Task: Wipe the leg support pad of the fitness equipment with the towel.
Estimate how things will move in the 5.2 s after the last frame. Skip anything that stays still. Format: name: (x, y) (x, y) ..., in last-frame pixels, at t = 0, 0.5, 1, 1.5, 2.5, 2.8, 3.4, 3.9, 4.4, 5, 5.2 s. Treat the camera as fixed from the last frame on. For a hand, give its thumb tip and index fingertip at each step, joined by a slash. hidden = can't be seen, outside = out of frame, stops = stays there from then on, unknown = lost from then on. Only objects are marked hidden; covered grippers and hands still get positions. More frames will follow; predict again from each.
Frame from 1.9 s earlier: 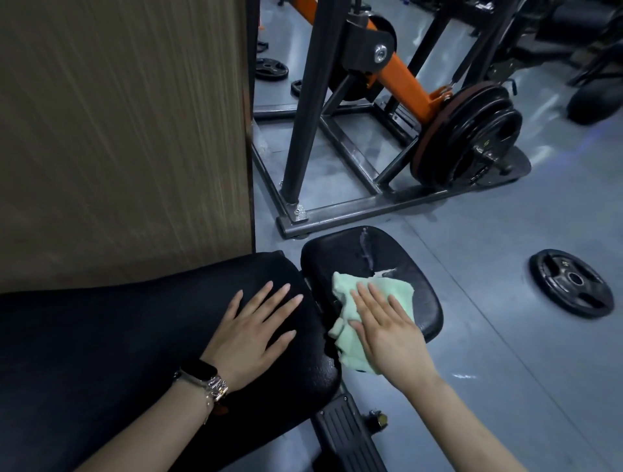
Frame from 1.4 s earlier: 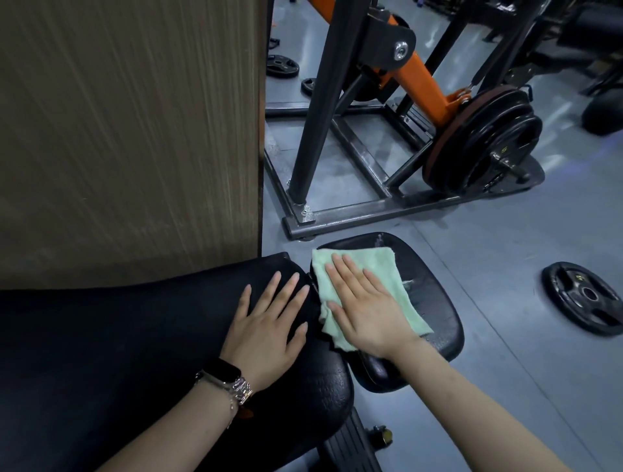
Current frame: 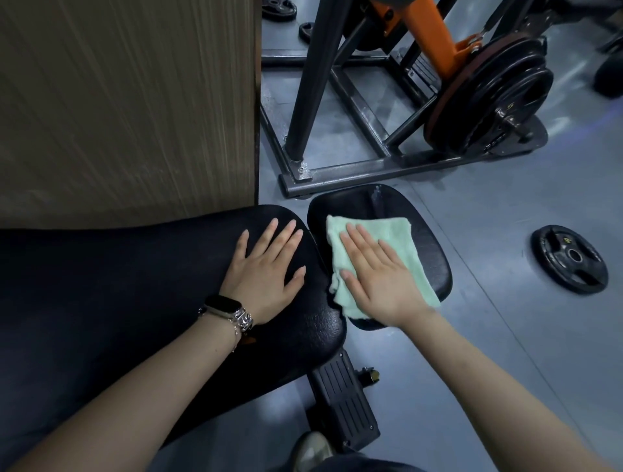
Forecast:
light green towel: (380, 266) (358, 222) (388, 285) (379, 255) (404, 285) (400, 256) (388, 222) (419, 289) (404, 223) (415, 229) (428, 258)
right hand: (344, 267)/(344, 233) (324, 222)/(325, 191) (358, 289)/(356, 255) (346, 257)/(343, 223) (381, 294)/(374, 258) (370, 258)/(365, 226) (357, 218)/(356, 191) (396, 297)/(389, 261) (376, 220)/(372, 193) (392, 231)/(388, 202) (411, 261)/(406, 228)

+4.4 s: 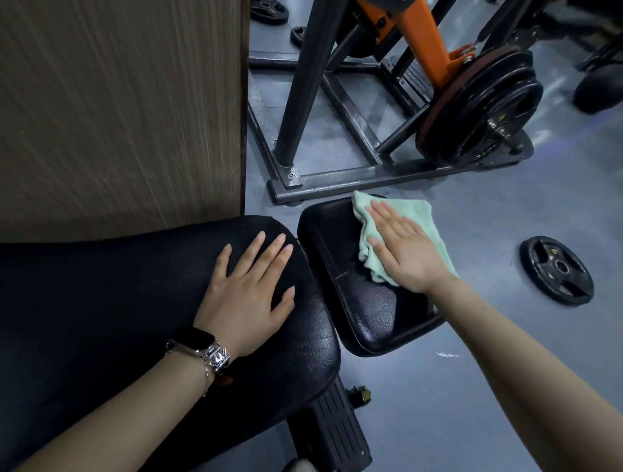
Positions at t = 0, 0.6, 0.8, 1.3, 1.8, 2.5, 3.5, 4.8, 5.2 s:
light green towel: (403, 238) (415, 245) (430, 278) (417, 251) (404, 229) (422, 276) (400, 225) (397, 269) (396, 278)
right hand: (373, 235)/(368, 204) (391, 248)/(385, 215) (411, 281)/(405, 244) (395, 253)/(393, 216) (384, 226)/(381, 196) (390, 273)/(388, 236) (373, 217)/(370, 189) (362, 267)/(356, 231) (362, 279)/(352, 247)

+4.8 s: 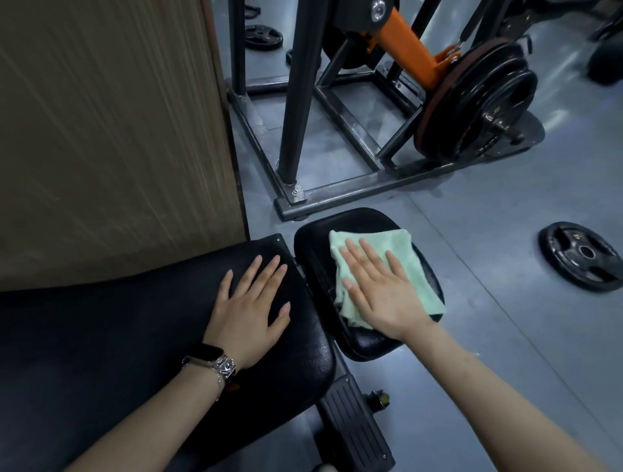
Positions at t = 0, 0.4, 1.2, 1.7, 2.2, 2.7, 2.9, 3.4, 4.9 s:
light green towel: (382, 277) (382, 286) (373, 324) (348, 293) (326, 258) (362, 324) (365, 337) (325, 250) (313, 235)
left hand: (287, 300)/(282, 265) (287, 301)/(282, 266) (286, 302)/(281, 267) (253, 280)/(254, 243) (249, 279)/(246, 252) (250, 280)/(246, 252) (251, 281)/(245, 255) (252, 282)/(248, 259) (280, 278)/(265, 246)
right hand: (348, 279)/(343, 246) (349, 290)/(340, 261) (342, 328)/(332, 292) (312, 290)/(308, 269) (287, 260)/(284, 237) (326, 321)/(321, 299) (330, 333)/(324, 307) (286, 248)/(283, 229) (277, 230)/(267, 207)

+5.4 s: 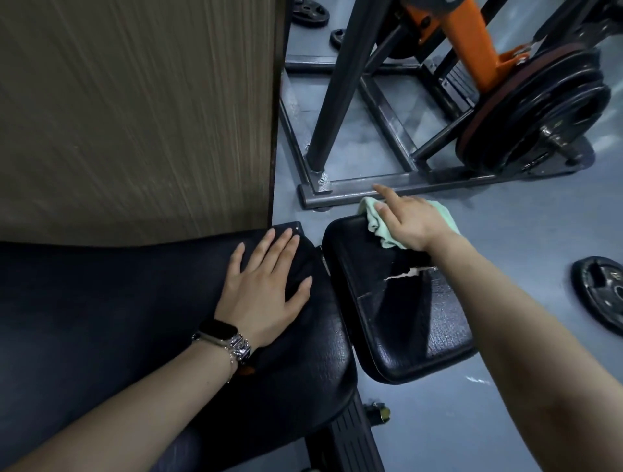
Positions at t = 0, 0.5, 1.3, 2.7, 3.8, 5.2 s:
light green towel: (409, 223) (358, 230) (414, 228) (429, 250) (448, 283) (462, 330)
right hand: (377, 201)/(375, 184) (319, 216)/(310, 187) (386, 213)/(381, 181) (420, 245)/(430, 205) (440, 275)/(466, 239) (457, 322)/(474, 283)

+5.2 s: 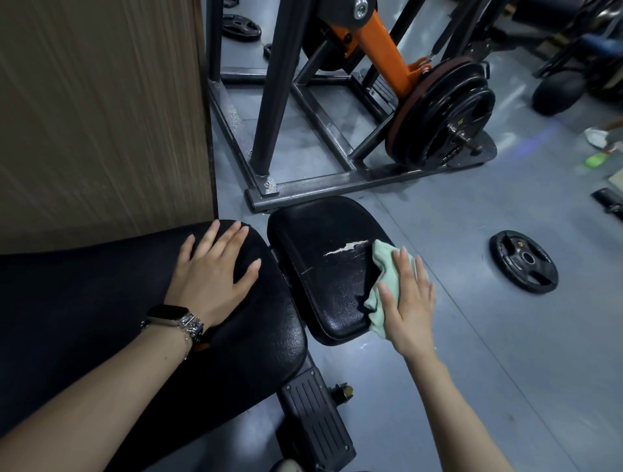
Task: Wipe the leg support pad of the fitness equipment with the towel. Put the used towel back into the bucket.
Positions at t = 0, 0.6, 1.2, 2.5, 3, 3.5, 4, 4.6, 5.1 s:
light green towel: (391, 286) (373, 304) (385, 302) (331, 248) (338, 275) (334, 283) (312, 276) hidden hidden
left hand: (257, 258)/(245, 223) (260, 259)/(245, 223) (259, 259)/(244, 222) (255, 257)/(242, 221) (253, 257)/(242, 221) (249, 254)/(246, 232) (283, 311)/(297, 270) unknown
right hand: (385, 278)/(397, 246) (347, 306)/(362, 274) (357, 305)/(368, 272) (291, 245)/(297, 211) (294, 278)/(299, 240) (338, 332)/(338, 288) (313, 289)/(312, 287) unknown

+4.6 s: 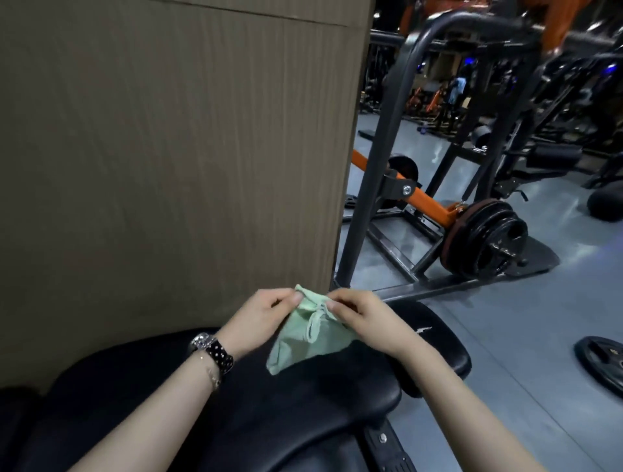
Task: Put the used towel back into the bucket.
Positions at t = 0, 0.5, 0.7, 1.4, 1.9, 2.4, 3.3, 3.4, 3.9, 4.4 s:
light green towel: (310, 329) (230, 300) (189, 279) (175, 289) (84, 228) (153, 441) hidden hidden hidden hidden
left hand: (302, 292)/(311, 308) (207, 205)/(207, 255) (136, 158)/(145, 238) (107, 210)/(155, 206) outside/(17, 93) outside/(47, 93) unknown
right hand: (326, 300)/(319, 309) (254, 267)/(234, 258) (277, 269)/(246, 256) (228, 174)/(210, 211) (270, 237)/(201, 199) (283, 91)/(240, 134) unknown

